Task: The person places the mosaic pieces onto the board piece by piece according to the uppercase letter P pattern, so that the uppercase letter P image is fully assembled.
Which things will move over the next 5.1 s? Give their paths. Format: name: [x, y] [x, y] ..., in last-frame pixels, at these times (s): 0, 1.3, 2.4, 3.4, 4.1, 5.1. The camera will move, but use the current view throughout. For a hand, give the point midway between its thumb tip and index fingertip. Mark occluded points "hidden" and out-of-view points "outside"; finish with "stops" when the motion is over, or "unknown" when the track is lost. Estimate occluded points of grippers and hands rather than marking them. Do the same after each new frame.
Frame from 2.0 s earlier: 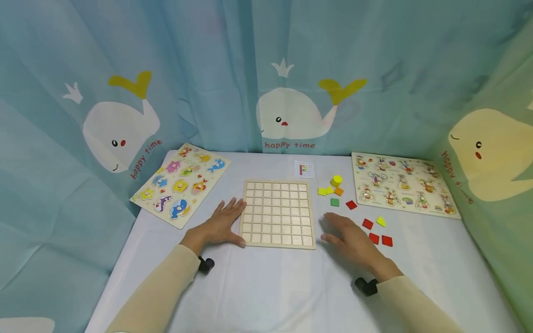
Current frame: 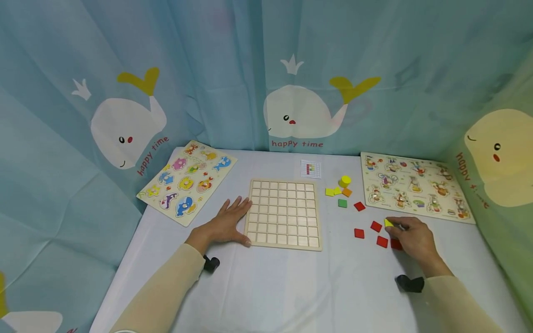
yellow square tile: [388, 223] [387, 221] [387, 219] [343, 198] [306, 192] [293, 192]
right hand: [401, 225] [401, 223] [397, 221] [355, 198] [316, 192] [303, 192]

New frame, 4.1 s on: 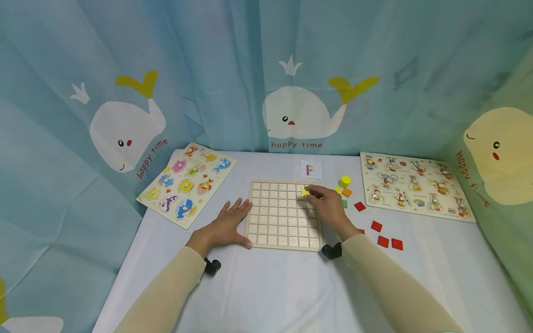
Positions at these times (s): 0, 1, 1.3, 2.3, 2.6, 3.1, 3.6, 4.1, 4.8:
yellow square tile: [306, 192] [293, 193] stops
right hand: [316, 192] [303, 193] [303, 193] [302, 195] [302, 196] [302, 196] [319, 187] [362, 188] [359, 195]

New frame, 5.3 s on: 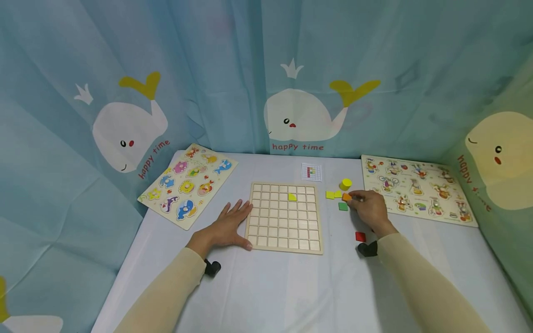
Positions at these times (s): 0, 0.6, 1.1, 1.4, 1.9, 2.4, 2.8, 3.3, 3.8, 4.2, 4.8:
orange square tile: [346, 197] [345, 192] [330, 189] [319, 187] [302, 185] [290, 187] [287, 190] [285, 193] stops
right hand: [360, 199] [359, 193] [344, 189] [332, 186] [314, 185] [302, 188] [300, 189] [298, 193] stops

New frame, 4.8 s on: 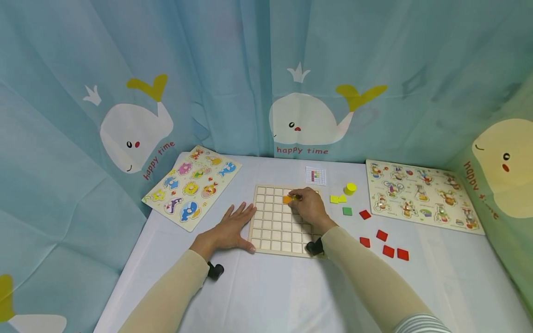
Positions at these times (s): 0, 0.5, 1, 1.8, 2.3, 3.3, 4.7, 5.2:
red square tile: [403, 254] [403, 254] [403, 254] [403, 254] [403, 254] [402, 251] [382, 226] [350, 212]
right hand: [299, 200] [304, 195] [318, 195] [366, 219] [404, 238] [417, 251] [394, 228] [363, 213]

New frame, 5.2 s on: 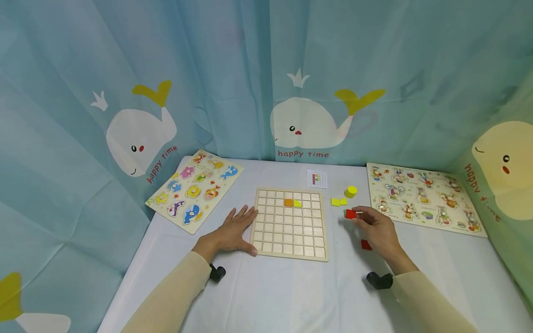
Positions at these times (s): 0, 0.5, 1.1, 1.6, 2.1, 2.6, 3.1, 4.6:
red square tile: [351, 214] [324, 206] [302, 197] [288, 195] [283, 196] [281, 198] stops
right hand: [364, 215] [337, 206] [314, 197] [300, 195] [294, 196] [293, 198] stops

